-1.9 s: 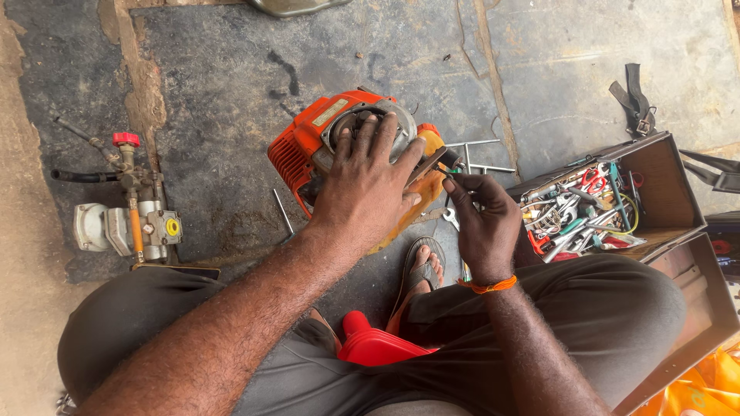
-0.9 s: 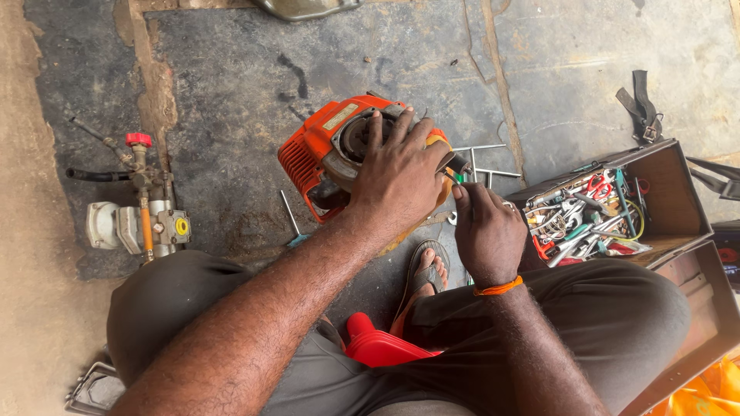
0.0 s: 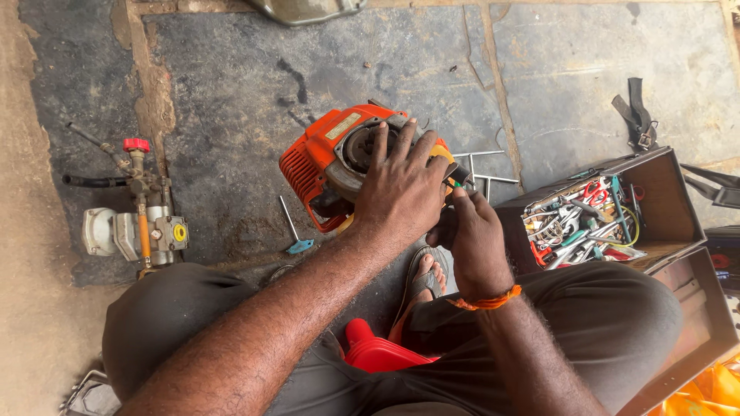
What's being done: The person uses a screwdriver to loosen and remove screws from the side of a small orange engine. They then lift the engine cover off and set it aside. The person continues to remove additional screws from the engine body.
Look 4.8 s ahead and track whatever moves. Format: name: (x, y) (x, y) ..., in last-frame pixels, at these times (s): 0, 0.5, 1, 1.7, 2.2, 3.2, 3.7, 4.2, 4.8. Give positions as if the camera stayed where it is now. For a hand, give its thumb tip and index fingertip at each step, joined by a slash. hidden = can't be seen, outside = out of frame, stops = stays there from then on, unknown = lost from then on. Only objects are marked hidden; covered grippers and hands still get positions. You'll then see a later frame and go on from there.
small black hex key: (450, 190) (443, 206) (453, 187) (449, 189) (449, 187) (451, 189) (440, 202) (438, 210) (452, 190)
right hand: (461, 191)/(442, 196) (452, 205)/(443, 198) (459, 201)/(466, 189) (456, 201)/(461, 189) (455, 198)/(462, 186) (454, 196)/(443, 217) (445, 209)/(442, 206) (450, 210)/(440, 205) (460, 199)/(462, 185)

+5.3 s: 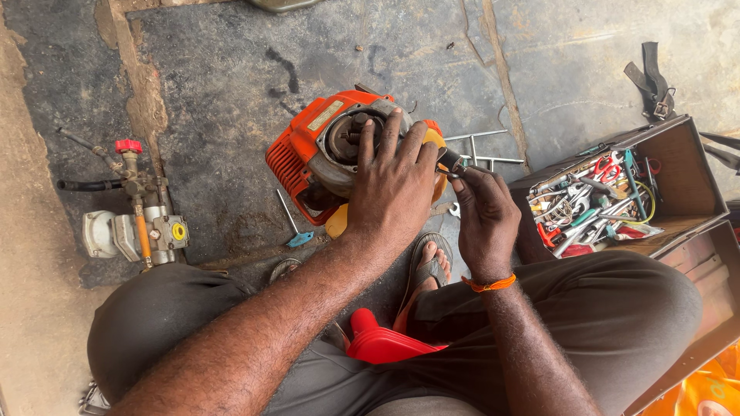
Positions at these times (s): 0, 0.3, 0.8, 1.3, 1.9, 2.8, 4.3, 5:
small black hex key: (446, 173) (443, 178) (446, 173) (445, 174) (444, 174) (449, 174) (457, 131) (430, 115)
left hand: (428, 174)/(423, 145) (430, 171)/(423, 145) (435, 173)/(422, 145) (430, 171)/(423, 145) (431, 177)/(420, 152) (441, 173)/(432, 150) (382, 121)/(396, 95) (287, 89)/(303, 123)
right hand: (453, 182)/(457, 172) (447, 190)/(450, 174) (455, 184)/(458, 167) (452, 186)/(453, 170) (448, 183)/(453, 179) (453, 180)/(463, 197) (460, 123)/(449, 112) (427, 133)/(425, 128)

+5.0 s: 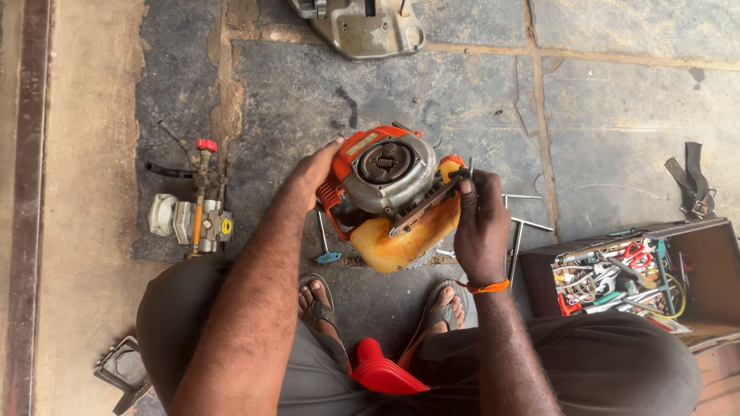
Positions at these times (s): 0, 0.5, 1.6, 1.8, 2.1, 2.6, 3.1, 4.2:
small orange engine: (388, 191) (416, 192) (409, 212) (409, 214) (406, 216) (403, 215) (404, 213) (400, 209)
small black hex key: (471, 170) (527, 164) (506, 226) (457, 269) (446, 262) (445, 262) (443, 259) (440, 255)
left hand: (350, 125)/(355, 156) (368, 131)/(352, 166) (415, 147)/(372, 122) (463, 195)/(436, 138) (478, 241)/(467, 176) (476, 238)/(469, 180) (479, 231)/(466, 181) (480, 217)/(462, 179)
right hand: (465, 185)/(463, 181) (529, 181)/(511, 173) (515, 255)/(523, 238) (467, 284)/(466, 265) (459, 277)/(457, 258) (462, 279)/(453, 257) (479, 283)/(455, 253) (449, 259)/(431, 280)

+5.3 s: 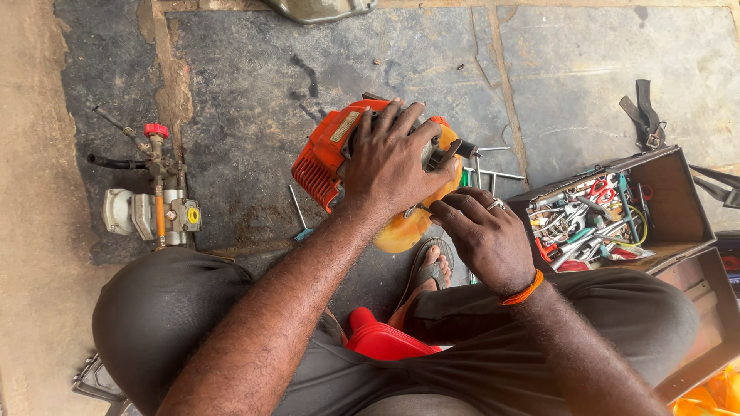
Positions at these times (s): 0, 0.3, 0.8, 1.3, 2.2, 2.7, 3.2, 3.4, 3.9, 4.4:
small orange engine: (377, 171) (372, 169) (366, 169) (371, 172) (378, 172) (381, 172) (378, 169) (380, 167) (379, 134) (380, 159)
small black hex key: (424, 208) hidden hidden hidden hidden (521, 159) (496, 136) hidden hidden hidden
left hand: (455, 168)/(434, 125) (445, 171)/(425, 128) (427, 168)/(412, 130) (441, 173)/(420, 133) (445, 144)/(416, 106) (414, 110)/(360, 78) (298, 79)/(304, 127) (312, 89)/(331, 131) (361, 76)/(331, 74) (395, 132)/(340, 88)
right hand: (447, 226)/(434, 204) (451, 230)/(430, 205) (416, 217)/(426, 201) (432, 225)/(435, 204) (419, 226)/(426, 208) (493, 159)/(493, 162) (446, 124)/(468, 138) (452, 132)/(461, 141) (486, 134)/(458, 150) (434, 173)/(419, 195)

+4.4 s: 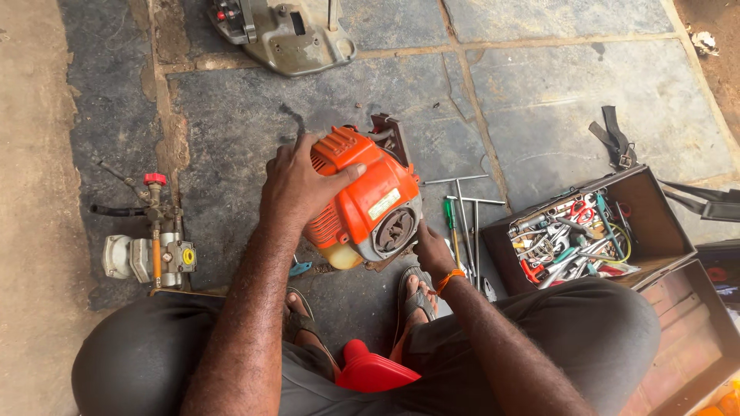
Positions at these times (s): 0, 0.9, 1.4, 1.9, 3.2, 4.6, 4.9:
small orange engine: (361, 194) (365, 208) (367, 211) (355, 204) stops
left hand: (371, 170)/(320, 133) (361, 179)/(310, 162) (370, 187)/(306, 144) (230, 178)/(184, 136) (119, 324)/(170, 297) (209, 340)/(211, 347) (267, 350)/(249, 366)
right hand: (414, 204)/(404, 225) (418, 209)/(406, 226) (419, 207)/(411, 232) (433, 234)/(436, 239) (414, 311)/(416, 304) (419, 287)/(422, 284) (433, 286)/(432, 284)

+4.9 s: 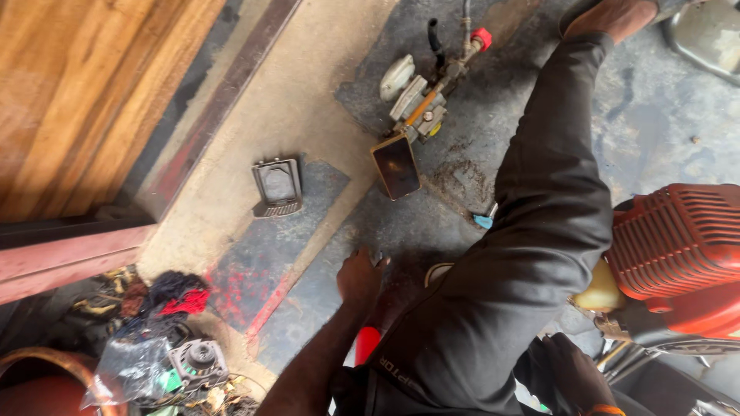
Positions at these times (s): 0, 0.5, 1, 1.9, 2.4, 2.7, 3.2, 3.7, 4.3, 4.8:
small metal screw: (379, 257) (366, 233) (350, 202) (575, 320) (579, 342) (728, 342) (706, 306) (692, 304) (658, 327) (663, 336)
left hand: (395, 250)/(371, 245) (369, 234)/(369, 230) (361, 200)/(361, 190) (567, 311)/(569, 323) (566, 327)/(563, 330) (525, 283)/(520, 277) (514, 272)/(507, 269) (433, 196)/(423, 183) (390, 187)/(371, 176) (390, 195)/(375, 181)
right hand: (542, 346)/(540, 341) (528, 337)/(532, 344) (555, 329)/(550, 323) (601, 364)/(585, 340) (582, 358)/(595, 347) (718, 353)/(729, 358) (694, 316)/(703, 318) (690, 321)/(684, 325) (668, 343)/(659, 345) (669, 345)/(664, 346)

